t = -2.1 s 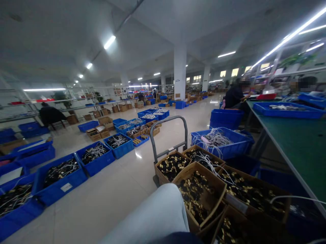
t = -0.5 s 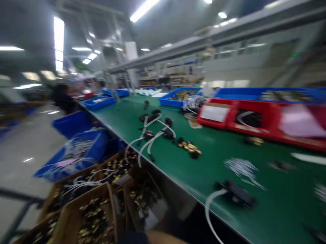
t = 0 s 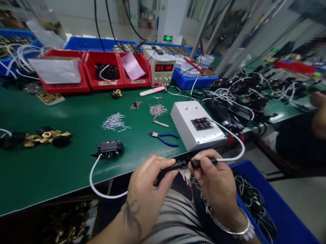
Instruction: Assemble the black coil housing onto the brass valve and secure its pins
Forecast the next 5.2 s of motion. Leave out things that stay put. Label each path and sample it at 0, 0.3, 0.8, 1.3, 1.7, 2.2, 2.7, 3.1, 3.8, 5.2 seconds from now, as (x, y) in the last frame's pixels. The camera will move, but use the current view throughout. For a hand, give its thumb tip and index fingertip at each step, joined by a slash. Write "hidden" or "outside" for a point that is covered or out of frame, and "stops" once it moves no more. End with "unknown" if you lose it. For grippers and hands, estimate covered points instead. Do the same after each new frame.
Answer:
black coil housing with white cable: (110, 149) (110, 149) (110, 149) (114, 157) (120, 159) (137, 175) (139, 177) (137, 163) (131, 148) (140, 144)
brass valve with black collar: (60, 138) (60, 138) (60, 138) (60, 138) (60, 138) (60, 138) (60, 138) (60, 138) (63, 135) (166, 172)
white test lead with black connector: (203, 163) (197, 166) (194, 163) (172, 168) (172, 168) hidden hidden hidden hidden hidden
left hand: (173, 169)/(176, 165) (178, 170)/(180, 167) (180, 169)/(182, 167) (114, 148)/(103, 138) (131, 163)/(119, 146) (155, 187)/(135, 157) (158, 190)/(137, 160) (151, 172)/(129, 145) (73, 139)/(69, 135) (151, 151)/(144, 137)
right hand: (201, 155)/(195, 158) (205, 153)/(191, 161) (197, 154)/(186, 162) (207, 103)/(204, 104) (187, 100)/(186, 108) (189, 99)/(186, 108) (196, 94)/(195, 94) (156, 169)/(145, 139) (145, 159)/(149, 151) (166, 183)/(161, 161)

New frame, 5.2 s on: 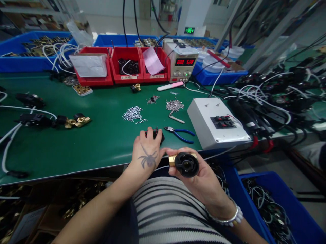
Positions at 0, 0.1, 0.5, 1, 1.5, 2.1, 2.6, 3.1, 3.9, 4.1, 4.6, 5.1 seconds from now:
black coil housing with white cable: (156, 137) (157, 136) (156, 133) (163, 138) (168, 131) (178, 144) (140, 135) (138, 138) (132, 142) (130, 143) (131, 144) (135, 139)
brass valve with black collar: (184, 163) (185, 162) (170, 158) (172, 161) (174, 153) (188, 168) (149, 146) (146, 152) (142, 162) (141, 164) (141, 165) (144, 149)
small metal cotter pin: hidden hidden hidden hidden hidden hidden (143, 120) (142, 119) (100, 148) (95, 150) (86, 152) (136, 118)
left hand: (166, 145)/(160, 131) (165, 139)/(158, 129) (144, 126)/(155, 118) (161, 147)/(163, 115) (176, 162)/(160, 124) (192, 173)/(176, 138) (152, 152)/(136, 132) (151, 156)/(137, 133) (152, 165)/(132, 135) (152, 166)/(132, 135) (151, 168)/(134, 136) (147, 152)/(137, 133)
right hand: (184, 172)/(180, 153) (187, 172)/(179, 153) (175, 163)/(166, 150) (173, 165)/(166, 149) (185, 148)/(173, 138) (210, 117)/(185, 127) (149, 115)/(148, 113) (148, 120)/(147, 121) (143, 141)/(140, 142) (143, 143)/(137, 143) (141, 146)/(134, 151) (148, 112)/(147, 111)

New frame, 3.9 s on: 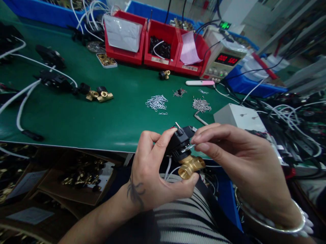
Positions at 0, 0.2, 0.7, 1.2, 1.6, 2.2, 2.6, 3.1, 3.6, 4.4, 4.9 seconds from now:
black coil housing with white cable: (181, 140) (181, 140) (181, 142) (166, 133) (165, 132) (180, 141) (175, 138) (168, 135) (170, 136) (175, 139) (176, 140)
brass valve with black collar: (191, 166) (192, 168) (191, 170) (173, 146) (171, 148) (186, 172) (183, 169) (179, 160) (181, 159) (185, 166) (184, 166)
small metal cotter pin: (188, 147) (187, 150) (185, 151) (172, 110) (171, 107) (169, 101) stops
small metal cotter pin: (163, 114) (163, 114) (163, 114) (163, 114) (162, 114) (163, 120) (180, 111) (182, 134) (189, 135) (177, 147) (174, 149)
left hand: (191, 169)/(177, 130) (194, 171)/(179, 131) (191, 172)/(179, 132) (174, 150)/(166, 126) (172, 153)/(163, 125) (183, 169)/(172, 132) (181, 172)/(165, 128) (178, 162)/(163, 125) (179, 162)/(165, 126) (185, 168)/(171, 129) (184, 168)/(174, 129)
right hand: (197, 143)/(198, 143) (196, 145)/(194, 144) (193, 148)/(191, 152) (177, 106)/(176, 104) (168, 115)/(163, 115) (169, 124)/(165, 122) (180, 116)/(179, 116) (189, 139)/(181, 129) (197, 134)/(195, 130) (196, 142)/(191, 145) (196, 144)/(181, 151)

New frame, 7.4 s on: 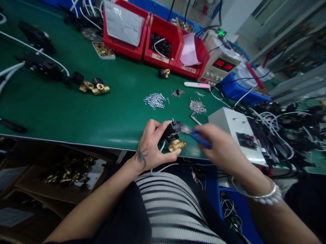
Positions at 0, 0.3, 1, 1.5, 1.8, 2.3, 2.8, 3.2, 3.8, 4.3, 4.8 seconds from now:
blue-handled cutting pliers: (197, 136) (196, 137) (194, 138) (255, 127) (261, 124) (190, 136) (190, 144) (177, 146) (196, 144) (267, 127) (202, 141)
left hand: (178, 149)/(174, 123) (178, 149)/(174, 122) (179, 149)/(175, 123) (180, 149)/(176, 123) (180, 150)/(176, 123) (180, 149)/(175, 131) (181, 151)/(175, 132) (181, 151)/(175, 135) (181, 150)/(173, 138) stops

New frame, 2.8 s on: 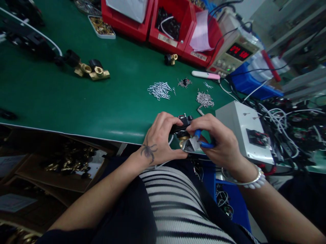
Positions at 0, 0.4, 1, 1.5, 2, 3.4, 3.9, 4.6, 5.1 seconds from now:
blue-handled cutting pliers: (200, 140) (184, 141) (204, 139) (295, 124) (211, 136) (263, 132) (205, 142) (259, 128) (203, 140)
left hand: (187, 147)/(182, 126) (188, 146)/(182, 130) (188, 145)/(180, 132) (188, 144)/(180, 133) (188, 144)/(179, 134) (187, 145)/(178, 134) (189, 146)/(185, 130) (188, 146)/(182, 134) (187, 146)/(181, 134)
right hand: (195, 132)/(187, 132) (192, 134)/(180, 129) (221, 136)/(214, 130) (233, 129)/(232, 124) (219, 138)/(214, 134) (226, 132)/(224, 128) (191, 150)/(185, 128) (219, 134)/(217, 128) (212, 142)/(208, 139)

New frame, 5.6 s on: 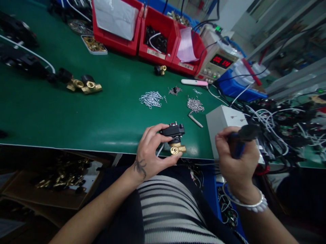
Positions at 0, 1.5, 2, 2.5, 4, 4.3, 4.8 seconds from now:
blue-handled cutting pliers: (242, 139) (184, 151) (192, 152) (188, 153) (202, 148) (193, 147) (208, 144)
left hand: (178, 152)/(171, 141) (172, 149)/(174, 138) (172, 149)/(175, 140) (175, 149)/(175, 142) (179, 153)/(172, 142) stops
right hand: (209, 139)/(208, 138) (180, 155)/(170, 137) (180, 159)/(172, 142) (182, 158)/(175, 141) (203, 146)/(200, 145) (200, 148)/(195, 146) (201, 146)/(199, 144)

